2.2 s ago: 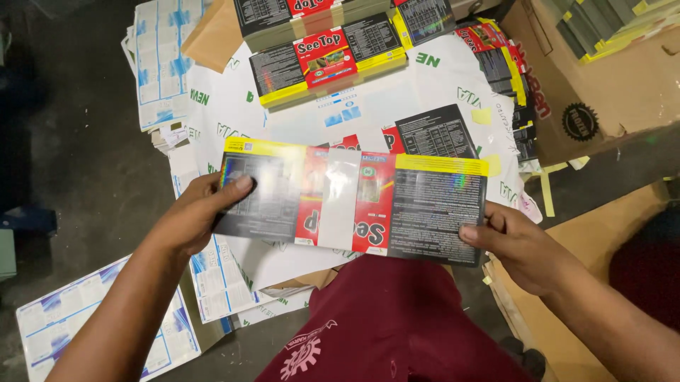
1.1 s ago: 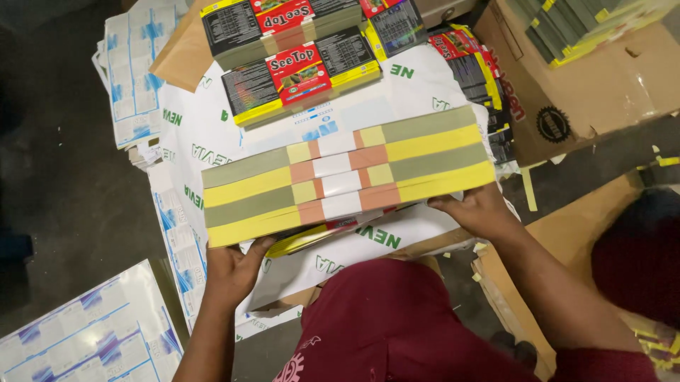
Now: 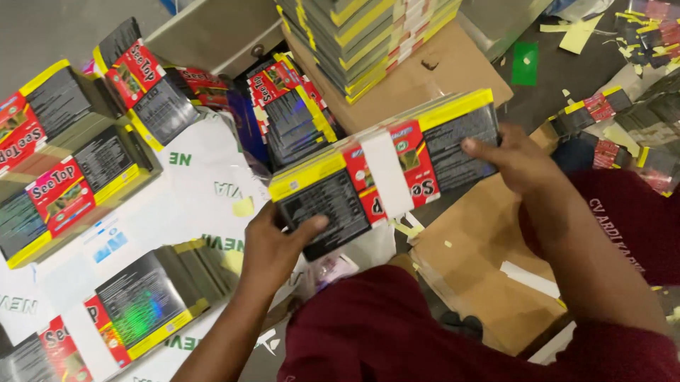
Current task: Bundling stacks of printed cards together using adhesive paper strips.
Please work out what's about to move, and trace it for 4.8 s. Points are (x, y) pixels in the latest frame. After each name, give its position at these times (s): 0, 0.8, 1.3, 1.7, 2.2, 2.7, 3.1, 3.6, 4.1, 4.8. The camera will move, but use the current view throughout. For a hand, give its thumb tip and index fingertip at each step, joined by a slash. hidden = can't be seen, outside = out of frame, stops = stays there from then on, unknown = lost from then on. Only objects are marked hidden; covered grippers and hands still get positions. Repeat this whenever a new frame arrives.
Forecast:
banded stack of SeeTop cards: (387, 172) (417, 70) (412, 63) (418, 49) (424, 53) (429, 50) (432, 50) (433, 48) (428, 54) (427, 53)
left hand: (319, 219)/(302, 200) (367, 105)/(368, 123) (364, 101)/(365, 126) (342, 104)/(345, 109) (343, 97)/(336, 80) (345, 94)/(337, 75) (339, 84)/(328, 65) (338, 80)/(327, 59) (333, 76)/(322, 52) (330, 65)/(322, 37)
right hand: (466, 146)/(458, 138) (461, 27)/(460, 40) (448, 26)/(453, 20) (454, 13)/outside (452, 18)/outside (451, 18)/outside (453, 19)/(456, 2) (453, 18)/outside (449, 22)/(450, 4) (446, 21)/(449, 3)

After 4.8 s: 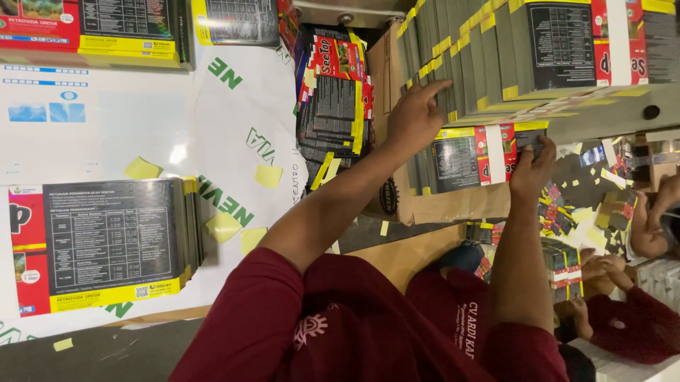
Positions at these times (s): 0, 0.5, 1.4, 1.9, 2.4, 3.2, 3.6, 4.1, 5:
banded stack of SeeTop cards: (492, 155) (490, 153) (484, 151) (485, 149) (472, 148) hidden hidden hidden hidden
banded stack of SeeTop cards: (19, 250) (19, 250) (19, 250) (19, 250) (19, 250) (19, 250) outside outside outside
left hand: (433, 110)/(448, 81) (439, 102)/(456, 72) (456, 98)/(480, 62) (469, 91)/(500, 44) (452, 191)/(490, 163) outside outside outside outside
right hand: (529, 147)/(541, 136) (528, 145)/(539, 134) (525, 143)/(538, 131) (526, 142)/(539, 130) (538, 142)/(544, 130) (295, 253)/(287, 229) (122, 307)/(154, 248) (106, 372)/(140, 307) (167, 349)/(181, 301)

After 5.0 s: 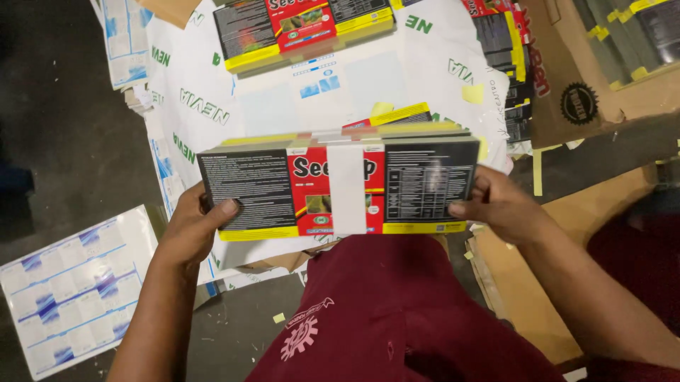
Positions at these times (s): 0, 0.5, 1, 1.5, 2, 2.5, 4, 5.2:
banded stack of SeeTop cards: (344, 186) (342, 157) (323, 152) (434, 149) outside outside (677, 27) outside
left hand: (233, 201)/(242, 188) (277, 216)/(253, 161) (268, 206)/(259, 174) (350, 207)/(337, 163) (620, 127)/(591, 114) (667, 45)/(632, 68) (591, 61)/(566, 81) (596, 115)/(566, 90)
right hand: (456, 208)/(444, 184) (438, 179)/(430, 134) (423, 174)/(435, 98) (534, 191)/(541, 143) outside outside outside (674, 84)/outside

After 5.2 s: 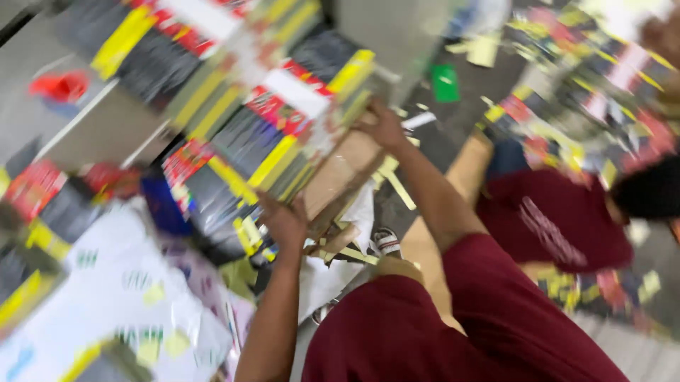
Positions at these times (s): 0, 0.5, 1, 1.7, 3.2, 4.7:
left hand: (300, 195)/(259, 191) (302, 195)/(252, 187) (303, 189)/(276, 189) (300, 190)/(277, 191) (292, 188)/(275, 188) (240, 266)/(226, 259)
right hand: (351, 125)/(363, 100) (355, 127)/(358, 106) (357, 119)/(360, 106) (358, 121)/(367, 107) (363, 118)/(372, 109) (391, 132)/(387, 120)

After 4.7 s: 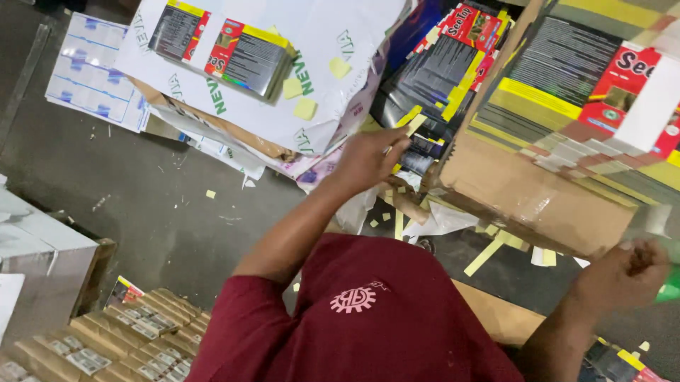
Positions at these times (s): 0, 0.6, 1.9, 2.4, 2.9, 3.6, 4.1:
banded stack of SeeTop cards: (210, 45) (235, 55) (201, 31) (297, 63) outside outside outside
left hand: (402, 141)/(404, 125) (172, 31)/(165, 24) unknown
right hand: (613, 246)/(630, 237) (278, 91)/(300, 84) (255, 88)/(278, 81) (363, 171)/(405, 142) unknown

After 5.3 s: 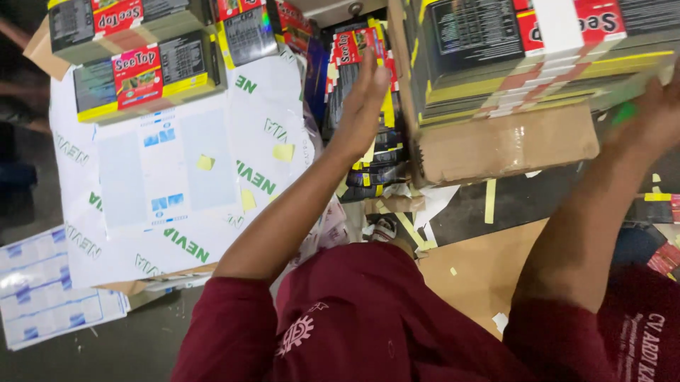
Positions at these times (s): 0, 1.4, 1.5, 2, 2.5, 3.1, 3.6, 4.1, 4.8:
yellow adhesive paper strip: hidden hidden hidden (351, 140) (99, 198) (62, 190) (63, 190) (78, 183) (69, 191)
left hand: (379, 77)/(364, 52) (71, 244)/(92, 234) (81, 239)/(100, 229) (105, 238)/(120, 228) (142, 274)/(149, 270) (109, 262)/(117, 262) (123, 244)/(131, 243) (135, 241)/(145, 238) (130, 252)/(134, 247)
right hand: (665, 80)/(669, 54) (392, 132)/(396, 134) (396, 136)/(400, 136) (365, 194)/(364, 189) (153, 270)/(157, 260) (104, 258)/(112, 233) (110, 254)/(115, 230) (124, 252)/(130, 227) (146, 246)/(153, 239)

